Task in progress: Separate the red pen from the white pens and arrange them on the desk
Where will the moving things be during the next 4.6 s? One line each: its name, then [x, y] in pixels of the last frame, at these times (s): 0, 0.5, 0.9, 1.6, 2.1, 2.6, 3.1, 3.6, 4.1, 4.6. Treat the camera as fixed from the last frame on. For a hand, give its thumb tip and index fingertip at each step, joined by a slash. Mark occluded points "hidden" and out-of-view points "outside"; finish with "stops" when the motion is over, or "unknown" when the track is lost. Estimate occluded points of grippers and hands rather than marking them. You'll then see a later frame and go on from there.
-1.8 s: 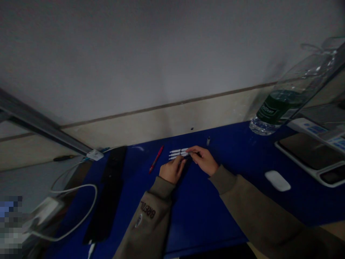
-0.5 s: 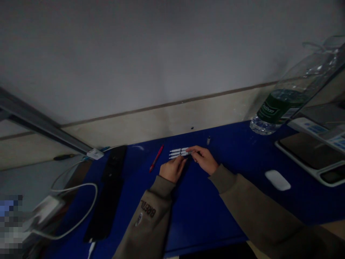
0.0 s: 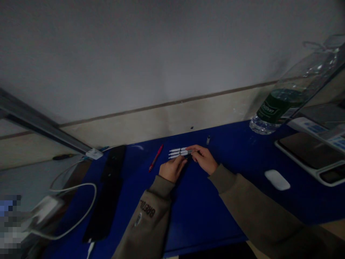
right hand: [191, 151]/[186, 150] [191, 153]/[185, 151] [189, 154]/[183, 153] [184, 162]/[177, 150] [184, 163]/[176, 151] [188, 155]/[181, 148] [185, 157]/[181, 150] [183, 160]/[180, 163] stops

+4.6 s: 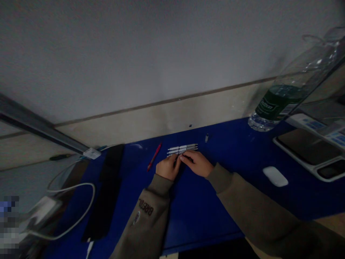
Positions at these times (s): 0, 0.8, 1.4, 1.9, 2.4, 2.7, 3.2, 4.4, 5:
left hand: [180, 158]/[178, 157] [180, 158]/[178, 157] [181, 157]/[179, 157] [181, 158]/[179, 157] [180, 157]/[177, 159] [181, 158]/[178, 161] [184, 160]/[183, 157] [184, 160]/[178, 166] [184, 160]/[179, 165]
right hand: [181, 158]/[180, 161] [182, 158]/[181, 163] [185, 158]/[181, 160] [184, 160]/[180, 154] [182, 184]/[177, 146] [180, 176]/[177, 147] [185, 154]/[185, 158] [188, 151]/[189, 161] [205, 137]/[202, 137]

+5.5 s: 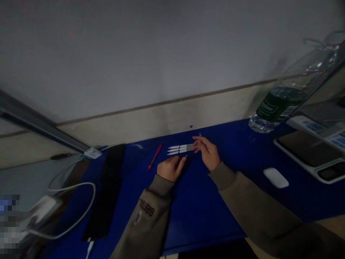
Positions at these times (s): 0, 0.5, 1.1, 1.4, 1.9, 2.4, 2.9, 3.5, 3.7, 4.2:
left hand: [185, 160]/[179, 165] [185, 160]/[179, 165] [185, 160]/[180, 165] [185, 160]/[180, 165] [185, 160]/[179, 165] [184, 161]/[182, 161] [184, 161]/[184, 160] [184, 160]/[184, 158] [184, 160]/[184, 158] [181, 158]/[181, 157]
right hand: [201, 142]/[193, 138] [206, 141]/[201, 139] [204, 139]/[204, 138] [203, 140]/[204, 140] [200, 141]/[211, 131] [188, 154]/[183, 152] [190, 153]/[182, 150] [195, 146]/[189, 146] [194, 146]/[188, 146] [195, 145]/[189, 140]

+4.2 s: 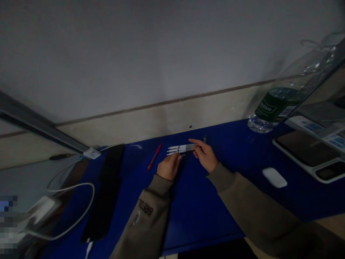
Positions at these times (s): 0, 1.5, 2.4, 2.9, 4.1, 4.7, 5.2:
small grey pen cap with clip: [204, 140] [204, 140] [204, 140] [204, 140] [199, 135] [198, 128] [198, 128]
left hand: [180, 158]/[181, 157] [181, 158]/[180, 157] [184, 161]/[183, 160] [183, 162]/[181, 162] [179, 157]/[176, 162] [180, 157]/[175, 165] [180, 157]/[174, 165]
right hand: [194, 145]/[189, 140] [193, 147]/[187, 143] [184, 155]/[178, 152] [184, 163]/[173, 152] [194, 149]/[190, 146] [199, 151]/[192, 146] [198, 147]/[194, 147]

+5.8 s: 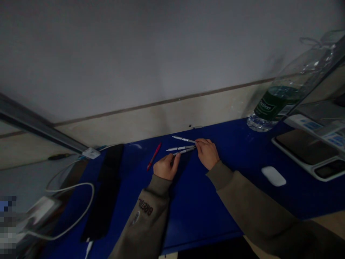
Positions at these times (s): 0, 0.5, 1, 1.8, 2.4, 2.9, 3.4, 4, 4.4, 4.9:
small grey pen cap with clip: [197, 127] [197, 127] [197, 127] [200, 133] [195, 146] [187, 154] hidden hidden hidden hidden
left hand: [179, 156]/[174, 164] [179, 156]/[174, 164] [179, 156]/[174, 164] [179, 156]/[174, 165] [185, 160]/[178, 166] [185, 160]/[179, 166] [184, 160]/[178, 166] [186, 162]/[181, 165] [189, 164]/[185, 159] [186, 162]/[184, 159]
right hand: [197, 144]/[194, 145] [197, 144]/[191, 144] [199, 134]/[195, 129] [201, 133]/[201, 134] [198, 144]/[192, 144] [189, 155]/[185, 154] [188, 158]/[183, 157] [188, 158]/[183, 157] [188, 160]/[181, 145] [188, 155]/[189, 157]

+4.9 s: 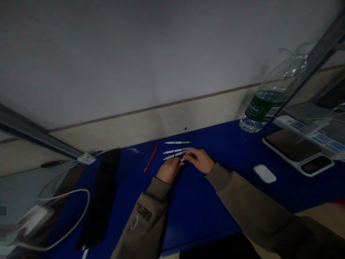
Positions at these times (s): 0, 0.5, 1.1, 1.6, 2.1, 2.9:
white pen with grey grip: [182, 160] [182, 158] [182, 163] [183, 162] [184, 162] [170, 158]
left hand: [183, 164]/[181, 161] [182, 162]/[181, 160] [185, 165]/[183, 159] [186, 166]/[185, 160] [186, 167]/[186, 161] [165, 156]/[163, 155]
right hand: [184, 157]/[186, 159] [184, 157]/[184, 159] [184, 157]/[186, 162] [184, 158]/[190, 166] [184, 157]/[191, 166] [181, 164]/[178, 150]

